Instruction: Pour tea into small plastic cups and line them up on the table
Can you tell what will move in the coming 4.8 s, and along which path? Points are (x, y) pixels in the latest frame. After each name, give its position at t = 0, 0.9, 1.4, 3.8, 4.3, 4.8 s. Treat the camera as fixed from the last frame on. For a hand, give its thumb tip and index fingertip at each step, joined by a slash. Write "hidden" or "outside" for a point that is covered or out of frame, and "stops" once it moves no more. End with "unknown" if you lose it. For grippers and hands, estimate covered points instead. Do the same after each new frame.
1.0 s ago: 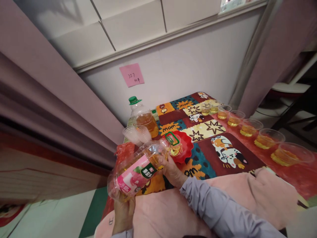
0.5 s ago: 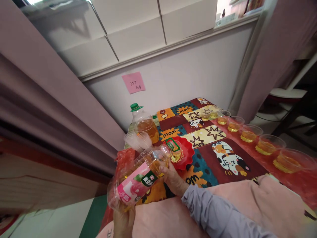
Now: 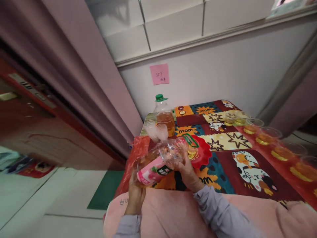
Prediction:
clear tea bottle with pink label: (159, 162) (161, 155) (160, 156) hidden (162, 161) (158, 162)
small clear plastic cup: (192, 151) (192, 151) (191, 146) (238, 127) stops
right hand: (173, 161)/(177, 143) (165, 175)/(169, 145) (188, 148)/(192, 135) (228, 121)/(238, 116) (189, 133)/(187, 130) (155, 129)/(153, 128)

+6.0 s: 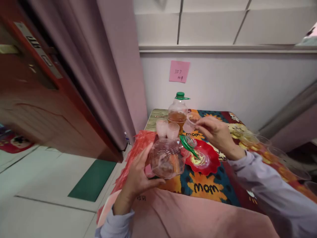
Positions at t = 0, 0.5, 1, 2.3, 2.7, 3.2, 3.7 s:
clear tea bottle with pink label: (167, 158) (166, 153) (170, 152) (167, 162) (167, 163) (165, 161) (163, 160)
small clear plastic cup: (191, 123) (200, 151) (201, 154) stops
left hand: (165, 181)/(152, 145) (165, 173)/(151, 141) (168, 170)/(157, 139) (141, 162)/(143, 157) (140, 162)/(142, 156) (145, 162)/(143, 154) (149, 162)/(143, 152)
right hand: (195, 127)/(193, 128) (204, 153)/(200, 153) (202, 159)/(199, 145) (187, 172)/(188, 143) (185, 171)/(187, 143) (184, 168)/(186, 143) (185, 167)/(185, 144)

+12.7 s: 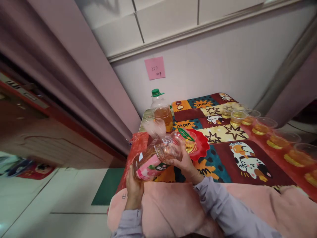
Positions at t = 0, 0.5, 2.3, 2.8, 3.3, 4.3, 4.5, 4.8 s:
clear tea bottle with pink label: (158, 157) (160, 152) hidden (154, 150) (152, 151) (155, 155) stops
small clear plastic cup: (189, 143) (189, 143) (230, 122) (245, 123) (244, 124) (236, 131) stops
left hand: (130, 162)/(137, 155) (159, 171)/(147, 144) unknown
right hand: (168, 161)/(174, 137) (160, 165)/(169, 136) (224, 124)/(227, 110) (239, 123)/(245, 110) (240, 123)/(246, 111) (167, 125)/(166, 126) (157, 125)/(157, 125) (160, 130)/(161, 130)

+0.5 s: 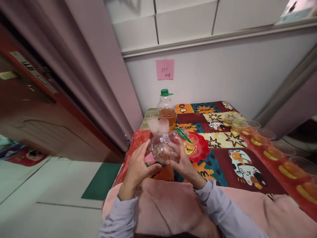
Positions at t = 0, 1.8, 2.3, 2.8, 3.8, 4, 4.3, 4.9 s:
clear tea bottle with pink label: (164, 149) hidden (156, 147) (155, 148) (159, 152) stops
small clear plastic cup: (191, 144) (233, 129) (247, 132) (245, 132) (239, 137) stops
right hand: (165, 161)/(174, 135) (226, 131)/(231, 118) (241, 132)/(247, 120) (241, 132)/(248, 121) (172, 124)/(171, 126) (162, 124)/(162, 124) (164, 129)/(165, 129) (164, 128)/(166, 129)

